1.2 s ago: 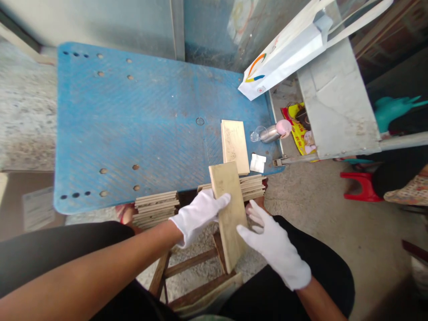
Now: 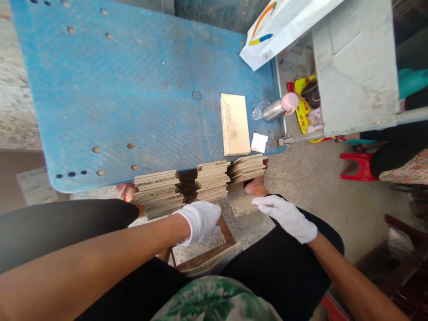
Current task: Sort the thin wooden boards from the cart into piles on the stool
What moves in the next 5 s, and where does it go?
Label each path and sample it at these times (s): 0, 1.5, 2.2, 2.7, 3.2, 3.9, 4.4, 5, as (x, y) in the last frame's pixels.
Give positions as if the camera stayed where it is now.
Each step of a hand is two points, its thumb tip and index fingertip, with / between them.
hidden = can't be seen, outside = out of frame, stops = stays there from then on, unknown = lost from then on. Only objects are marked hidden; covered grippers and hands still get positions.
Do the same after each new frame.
thin wooden board: (245, 204) (243, 178) hidden hidden hidden hidden hidden hidden
thin wooden board: (236, 124) (236, 124) (234, 122) (230, 144) (223, 184) (256, 213) (256, 231) (245, 203)
left hand: (218, 229)/(215, 217) (216, 224)/(213, 215) (218, 209)/(213, 204) (240, 164)/(236, 171) (222, 166)/(225, 167) (238, 232)/(247, 224) unknown
right hand: (261, 210)/(255, 204) (232, 150)/(252, 135) (221, 145)/(249, 131) unknown

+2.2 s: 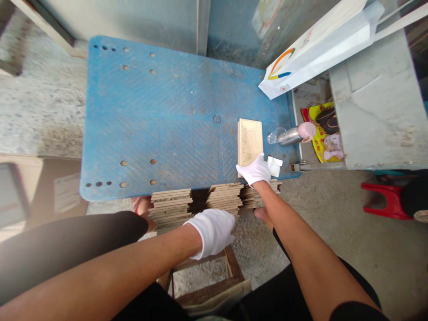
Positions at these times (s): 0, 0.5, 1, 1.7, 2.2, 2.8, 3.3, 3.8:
thin wooden board: (251, 145) (248, 169) (242, 213) (280, 255) (279, 276) (262, 235) (257, 215) (257, 207)
left hand: (232, 237)/(226, 230) (261, 193)/(253, 198) (240, 192)/(242, 191) (254, 270)/(264, 260) unknown

